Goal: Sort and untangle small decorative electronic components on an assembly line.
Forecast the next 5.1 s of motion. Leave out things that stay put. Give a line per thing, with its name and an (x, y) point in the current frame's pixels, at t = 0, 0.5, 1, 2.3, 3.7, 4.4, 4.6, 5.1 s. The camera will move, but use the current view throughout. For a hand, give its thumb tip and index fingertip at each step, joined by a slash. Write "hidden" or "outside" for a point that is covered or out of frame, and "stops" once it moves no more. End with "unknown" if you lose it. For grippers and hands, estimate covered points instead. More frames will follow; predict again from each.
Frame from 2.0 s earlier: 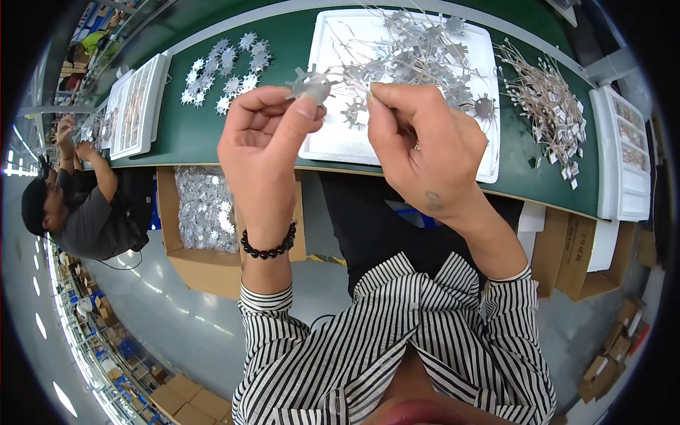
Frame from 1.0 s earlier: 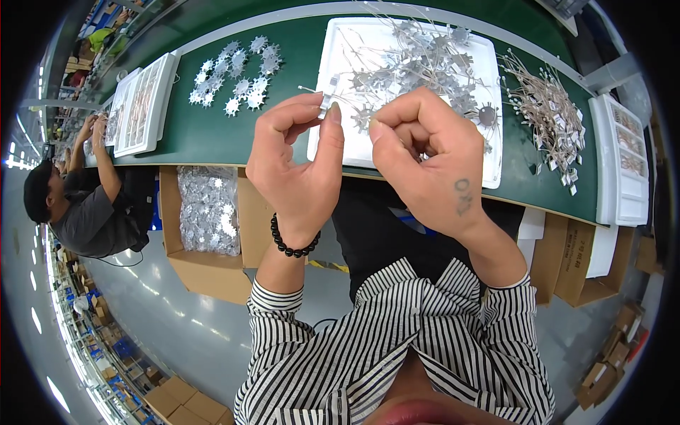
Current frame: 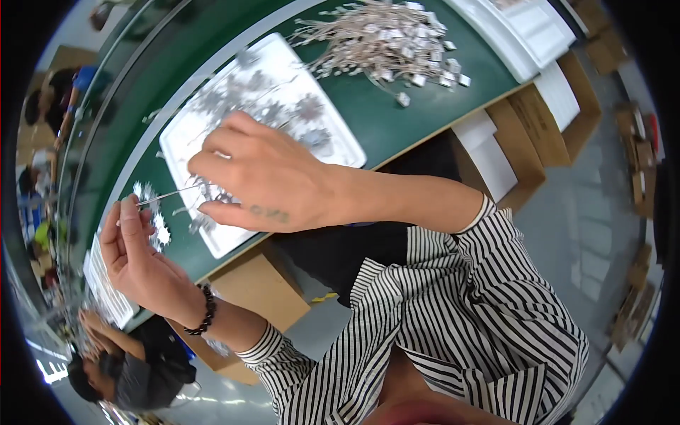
thin wire with white tag: (178, 191) (178, 111) hidden hidden hidden hidden hidden hidden
silver star-shaped plate: hidden hidden hidden (158, 242) (202, 246) (238, 222) (222, 172) hidden
thin wire with white tag: hidden hidden (421, 47) (475, 48) (201, 248) (224, 235) (192, 190) hidden
left hand: (132, 206)/(127, 200) (165, 133)/(146, 127) (152, 228)/(140, 219) (170, 240)/(158, 245) (214, 264)/(187, 244) (205, 255)/(186, 237) (168, 217)/(151, 202) (166, 212)/(149, 208)
right hand: (218, 194)/(203, 168) (389, 96)/(392, 90) (432, 65)/(418, 56) outside (211, 244)/(201, 244) (249, 236)/(228, 216) (239, 173)/(210, 149) (451, 61)/(446, 41)

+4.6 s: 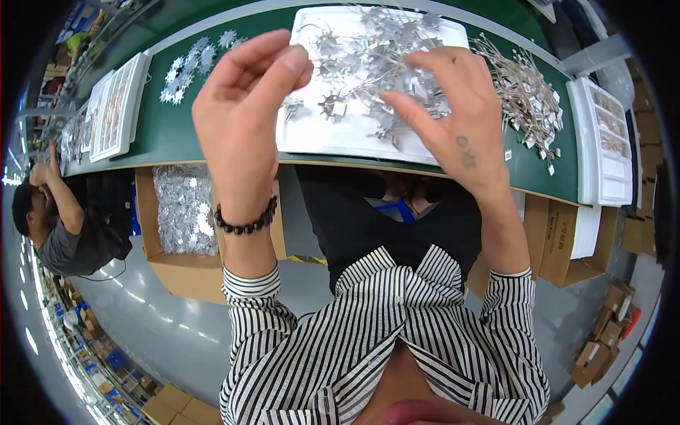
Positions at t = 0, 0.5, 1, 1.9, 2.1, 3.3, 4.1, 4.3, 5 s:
silver star-shaped plate: hidden hidden (226, 95) (214, 97) (232, 90) (316, 115) (394, 112) (406, 78) hidden
thin wire with white tag: hidden hidden (561, 138) (571, 116) (565, 96) (320, 111) (390, 120) (367, 72) hidden
left hand: (306, 67)/(292, 41) (240, 76)/(224, 61) (243, 93)/(222, 79) (197, 111)/(213, 96) (205, 108)/(231, 87) (301, 136)/(302, 105) (371, 115)/(364, 106) (320, 74)/(319, 72) (193, 105)/(188, 106)
right hand: (405, 95)/(411, 56) (555, 151)/(561, 136) (560, 138)/(559, 129) (564, 89)/(558, 76) (593, 105)/(591, 95) (338, 122)/(311, 110) (400, 138)/(389, 105) (416, 96)/(407, 67) (543, 101)/(542, 95)

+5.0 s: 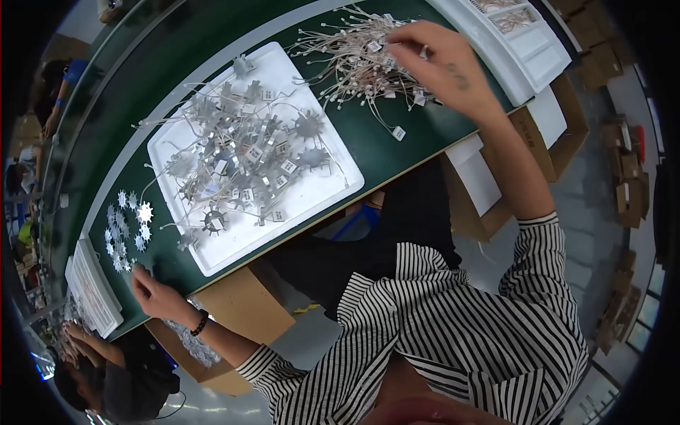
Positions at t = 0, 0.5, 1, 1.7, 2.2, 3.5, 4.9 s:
silver star-shaped plate: (138, 270) (147, 278) (198, 232) (222, 239) (284, 156) hidden hidden
thin wire with white tag: (384, 46) (359, 27) (206, 232) (222, 236) (236, 172) hidden hidden
thin wire with white tag: hidden hidden hidden hidden hidden (414, 23) (153, 228)
left hand: (138, 267)/(137, 266) (146, 285)/(134, 269) (214, 246)/(174, 226) (233, 247)/(200, 222) (197, 196)/(178, 176) (122, 231)/(109, 238) (133, 238)/(126, 216)
right hand: (399, 48)/(396, 41) (371, 11)/(372, 18) (228, 232)/(219, 231) (242, 225)/(228, 228) (294, 164)/(272, 141) (418, 8)/(406, 10) (178, 222)/(165, 229)

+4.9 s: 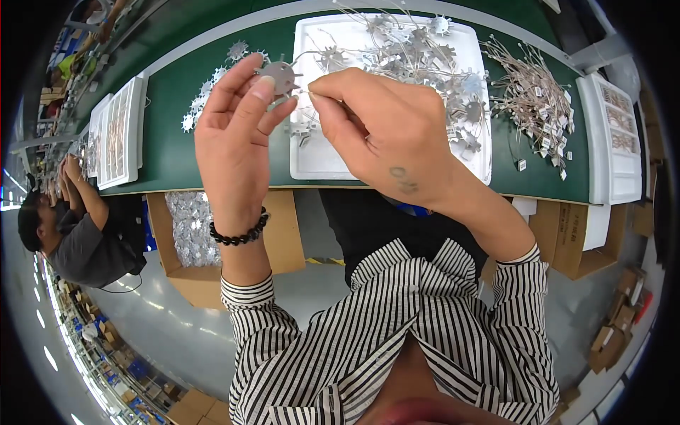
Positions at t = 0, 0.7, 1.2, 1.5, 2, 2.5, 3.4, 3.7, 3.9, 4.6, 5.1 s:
silver star-shaped plate: (277, 78) (305, 94) (369, 108) (412, 85) hidden hidden hidden hidden hidden hidden hidden
thin wire with white tag: (306, 91) (313, 101) (373, 115) (384, 71) hidden hidden hidden hidden hidden hidden hidden
silver star-shaped plate: hidden hidden hidden hidden hidden (225, 50) (217, 82) (277, 91) (316, 85) (309, 103) (428, 103)
thin wire with white tag: hidden hidden hidden hidden hidden hidden (555, 117) (570, 97) (556, 113) (498, 86) (467, 59)
left hand: (255, 87)/(256, 63) (287, 99)/(286, 78) (348, 116)/(343, 91) (356, 77)/(344, 42) (228, 37)/(210, 32) (228, 50)/(211, 44) (194, 99)/(216, 72) (242, 108)/(264, 75) (279, 102)/(303, 65) (296, 108)/(300, 77) (421, 118)/(413, 98)
right hand: (339, 105)/(326, 102) (345, 115)/(323, 102) (375, 140)/(356, 94) (411, 101)/(416, 69) (458, 63)/(461, 39) (581, 144)/(580, 133) (559, 120)/(556, 121) (564, 107)/(558, 100) (562, 104)/(551, 98) (508, 87)/(487, 80) (491, 57)/(457, 51)

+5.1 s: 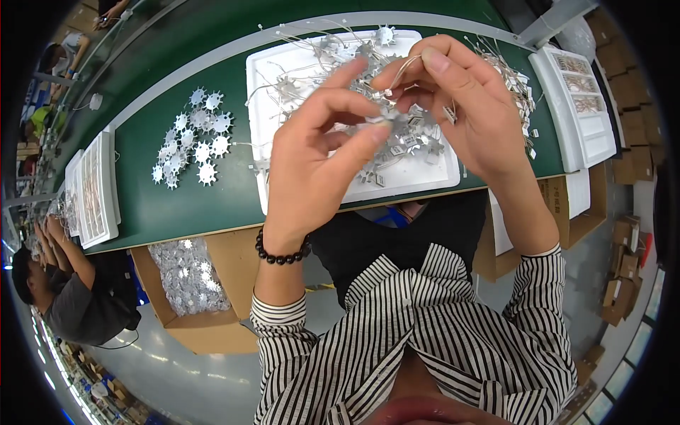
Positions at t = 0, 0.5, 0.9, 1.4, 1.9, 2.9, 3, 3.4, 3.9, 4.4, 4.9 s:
silver star-shaped plate: (380, 117) (393, 102) (389, 109) (382, 143) (381, 154) (342, 117) (341, 116) (345, 130) (377, 137) (406, 129) (352, 120)
thin wire with white tag: (409, 66) (407, 70) (397, 88) (385, 105) (386, 183) (368, 132) (365, 132) (370, 128) (392, 143) (364, 115) (340, 129)
left hand: (375, 133)/(365, 115) (393, 120)/(383, 95) (387, 123)/(372, 99) (375, 137)/(367, 111) (355, 141)/(375, 114) (336, 138)/(314, 114) (338, 141)/(312, 117) (344, 150)/(312, 128) (361, 163)/(346, 143) (338, 122)/(332, 112) (309, 135)/(301, 122)
right hand: (433, 58)/(398, 60) (432, 74)/(412, 75) (415, 97)/(402, 91) (408, 105)/(398, 95) (407, 128)/(375, 107) (389, 153)/(391, 142) (387, 151)/(390, 143) (386, 141)/(389, 137) (382, 165)/(377, 124) (408, 146)/(403, 126) (371, 137)/(352, 103)

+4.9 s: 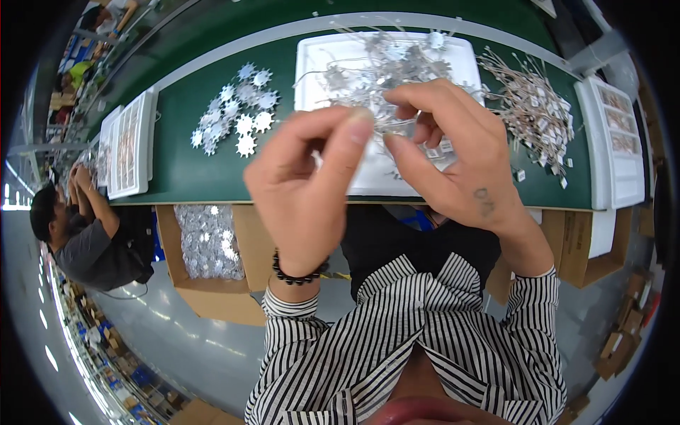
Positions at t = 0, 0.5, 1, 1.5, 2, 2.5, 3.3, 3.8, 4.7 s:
silver star-shaped plate: hidden (249, 101) (267, 107) (287, 131) (335, 139) (398, 125) hidden hidden hidden
thin wire with white tag: hidden (410, 135) (327, 132) (316, 132) (351, 143) (331, 83) hidden hidden hidden
silver star-shaped plate: hidden hidden hidden hidden hidden hidden hidden (225, 116) (287, 95)
thin wire with white tag: hidden hidden hidden hidden hidden hidden (570, 129) (579, 140) (442, 130)
left hand: (348, 127)/(343, 114) (280, 104)/(271, 99) (276, 118)/(255, 101) (298, 146)/(268, 122) (315, 152)/(305, 130) (244, 55)/(238, 35) (242, 89)/(240, 84) (237, 118)/(225, 109) (287, 108)/(267, 84)
right hand: (407, 138)/(393, 103) (412, 142)/(401, 143) (363, 145)/(357, 142) (336, 144)/(334, 144) (346, 160)/(340, 142) (410, 147)/(408, 99) (579, 137)/(578, 134) (576, 135)/(578, 151) (468, 128)/(451, 117)

